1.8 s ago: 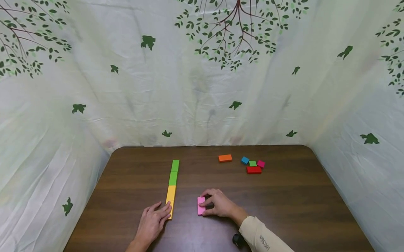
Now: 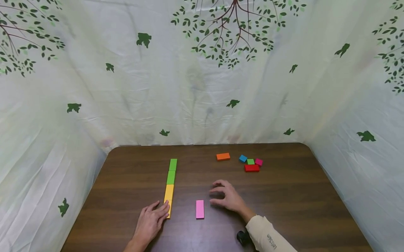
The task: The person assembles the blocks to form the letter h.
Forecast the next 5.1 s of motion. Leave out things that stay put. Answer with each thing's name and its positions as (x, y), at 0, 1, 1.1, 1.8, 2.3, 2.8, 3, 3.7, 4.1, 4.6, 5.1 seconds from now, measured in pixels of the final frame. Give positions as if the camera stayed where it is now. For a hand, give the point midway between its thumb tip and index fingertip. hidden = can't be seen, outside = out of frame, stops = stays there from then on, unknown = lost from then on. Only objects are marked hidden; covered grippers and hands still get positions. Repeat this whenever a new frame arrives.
red rectangular block: (252, 168) (250, 168) (250, 168) (250, 169) (242, 174) (227, 178) (221, 180) (204, 186) (200, 188) (199, 191) (199, 192)
right hand: (205, 196) (242, 169) (242, 169) (241, 171) (233, 177) (219, 181) (213, 183) (197, 190) (194, 191) (192, 194) (192, 196)

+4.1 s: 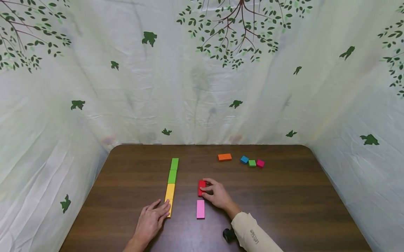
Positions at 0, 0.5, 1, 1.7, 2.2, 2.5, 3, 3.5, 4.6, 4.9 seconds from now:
orange rectangular block: (225, 157) (225, 157) (225, 157) (225, 157) (225, 157) (225, 157) (225, 157) (224, 158) (218, 161) (214, 163)

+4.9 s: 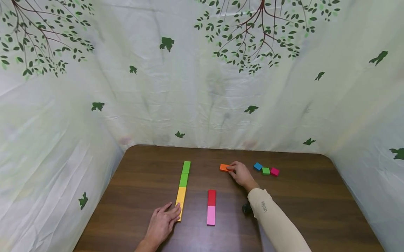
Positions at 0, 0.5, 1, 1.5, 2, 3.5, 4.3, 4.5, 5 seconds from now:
orange rectangular block: (227, 168) (222, 170) (213, 171) (205, 174) (200, 176) (194, 178) stops
right hand: (222, 170) (217, 172) (208, 173) (200, 175) (195, 178) (189, 180) (207, 174) (217, 172) (243, 168)

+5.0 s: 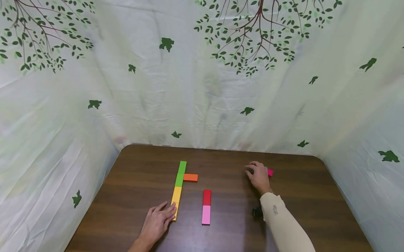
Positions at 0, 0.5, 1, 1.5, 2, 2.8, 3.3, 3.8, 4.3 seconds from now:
small blue square block: (252, 167) (252, 167) (251, 167) (246, 169) (235, 172) (220, 175) (210, 178) (203, 179) (202, 178)
right hand: (239, 169) (245, 169) (245, 169) (239, 171) (228, 174) (214, 178) (204, 180) (198, 181) (195, 181)

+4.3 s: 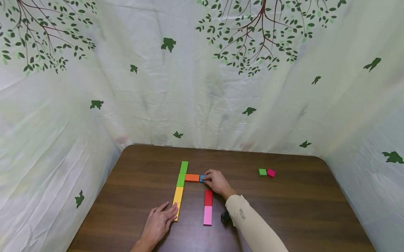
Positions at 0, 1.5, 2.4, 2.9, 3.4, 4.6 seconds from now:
small green square block: (263, 172) (263, 172) (263, 172) (263, 172) (261, 172) (236, 176)
right hand: (197, 181) (204, 176) (251, 171) (254, 174) (253, 175) (229, 177)

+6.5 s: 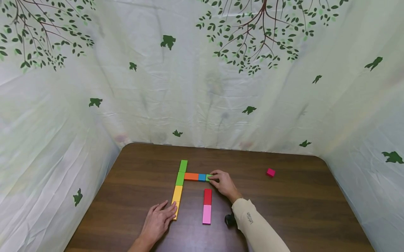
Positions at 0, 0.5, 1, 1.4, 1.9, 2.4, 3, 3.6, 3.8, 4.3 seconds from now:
small magenta square block: (271, 172) (271, 172) (271, 172) (271, 172) (271, 172) (271, 172) (270, 173) (266, 174) (262, 175) (250, 177)
right hand: (203, 180) (202, 180) (202, 180) (202, 180) (211, 176) (240, 171) (260, 173) (258, 174) (254, 175) (244, 178)

